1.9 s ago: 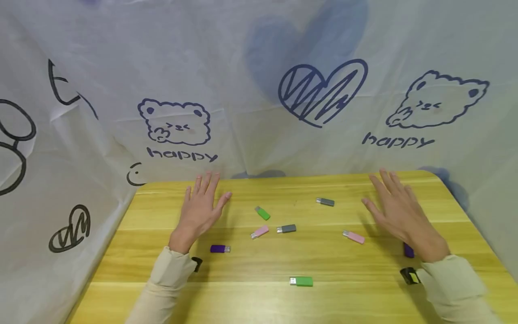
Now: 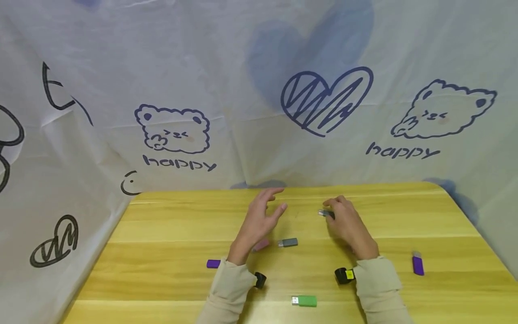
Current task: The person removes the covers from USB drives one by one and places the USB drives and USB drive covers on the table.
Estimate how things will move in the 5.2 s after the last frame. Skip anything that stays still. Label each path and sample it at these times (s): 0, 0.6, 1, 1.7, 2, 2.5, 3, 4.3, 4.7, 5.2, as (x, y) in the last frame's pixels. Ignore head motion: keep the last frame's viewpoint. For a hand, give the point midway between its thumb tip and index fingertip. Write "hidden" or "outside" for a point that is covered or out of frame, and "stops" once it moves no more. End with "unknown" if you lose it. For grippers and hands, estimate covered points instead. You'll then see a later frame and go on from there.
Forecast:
gray USB drive: (326, 213) (325, 216) (321, 208) (295, 206) (292, 209) (291, 208) (290, 208) (303, 207) stops
clear USB cover: (321, 212) (320, 215) (317, 205) (290, 200) (287, 202) (286, 201) (280, 197) (273, 197) (274, 199) (277, 202)
left hand: (282, 195) (284, 197) (283, 196) (284, 195) (283, 197) (282, 197) (274, 192) (270, 194) (272, 197) (274, 199)
right hand: (320, 208) (319, 213) (316, 206) (291, 201) (288, 203) (287, 203) (287, 205) (300, 200) stops

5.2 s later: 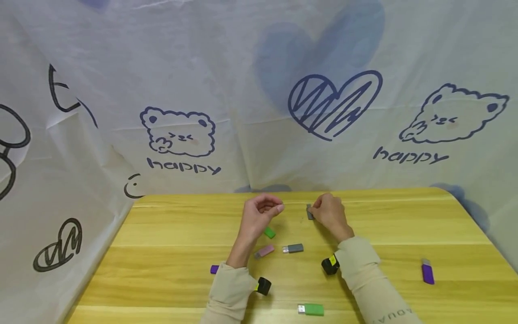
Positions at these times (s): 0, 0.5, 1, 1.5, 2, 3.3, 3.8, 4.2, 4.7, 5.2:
clear USB cover: (282, 206) (286, 210) (289, 214) (298, 212) stops
left hand: (280, 203) (282, 208) (286, 212) (294, 207) (297, 210) (275, 205) (270, 205) stops
right hand: (307, 207) (315, 201) (327, 206) (346, 213) (362, 217) (330, 214) (299, 225) (287, 239) (287, 244) (289, 238)

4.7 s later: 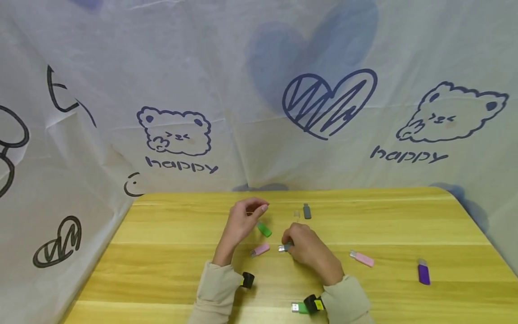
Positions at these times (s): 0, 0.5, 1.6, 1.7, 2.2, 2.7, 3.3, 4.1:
gray USB drive: (287, 248) (289, 239) (291, 218) (291, 218) (290, 219) (290, 219) (301, 217) (285, 208)
clear USB cover: (281, 248) (284, 239) (286, 213) (285, 213) (285, 214) (284, 214) (272, 205) (263, 205)
left hand: (266, 203) (267, 203) (281, 208) (281, 208) (281, 209) (281, 209) (268, 204) (261, 203)
right hand: (283, 242) (285, 236) (286, 213) (285, 213) (286, 214) (285, 214) (295, 212) (283, 202)

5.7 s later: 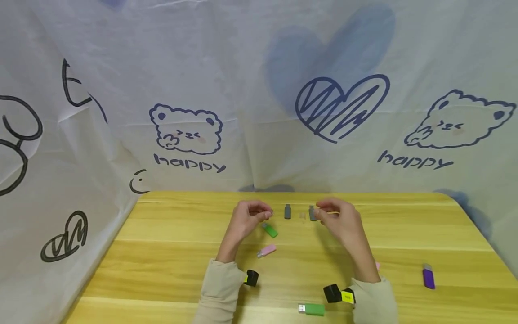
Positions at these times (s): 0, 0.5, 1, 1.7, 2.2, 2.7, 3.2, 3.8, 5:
pink USB drive: (372, 262) (372, 262) (372, 262) (372, 262) (372, 262) (372, 262) (372, 262) (372, 262) (361, 249)
clear USB cover: hidden hidden (359, 257) (359, 257) (359, 257) (359, 257) (359, 257) (359, 257) (355, 244)
left hand: (269, 210) (271, 211) (275, 207) (276, 206) (273, 200) (261, 203) stops
right hand: (311, 204) (329, 208) (341, 211) (351, 213) (350, 213) (338, 213) (332, 213) (349, 236) (349, 243)

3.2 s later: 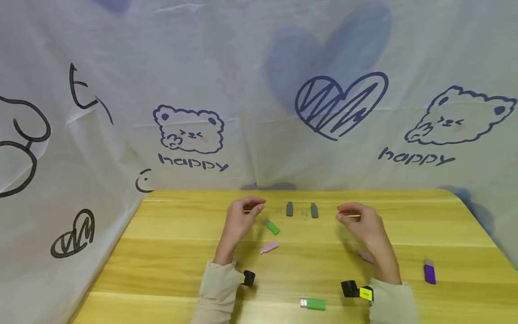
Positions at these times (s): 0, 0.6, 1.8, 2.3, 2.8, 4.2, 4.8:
pink USB drive: (366, 256) (366, 256) (362, 245) (339, 224) (316, 211) (294, 214) (299, 215)
clear USB cover: (359, 252) (359, 252) (356, 241) (333, 219) (311, 206) (289, 208) (272, 198)
left hand: (263, 202) (264, 201) (266, 201) (270, 202) (274, 203) (286, 205) (271, 197)
right hand: (332, 210) (351, 232) (351, 240) (331, 220) (310, 208) (292, 211) (298, 211)

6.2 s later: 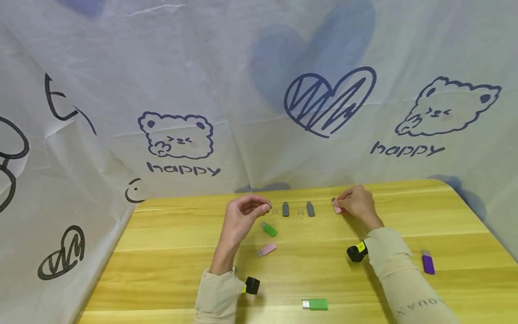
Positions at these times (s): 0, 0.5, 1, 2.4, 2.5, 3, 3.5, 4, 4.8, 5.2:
clear USB cover: (270, 205) (272, 207) (276, 210) (326, 208) stops
left hand: (267, 203) (269, 206) (274, 207) (322, 204) (323, 205) (320, 199) (297, 199) (279, 203) stops
right hand: (331, 200) (334, 201) (337, 202) (411, 209) (412, 209) (411, 209) (389, 205) (375, 205) (315, 246) (306, 279)

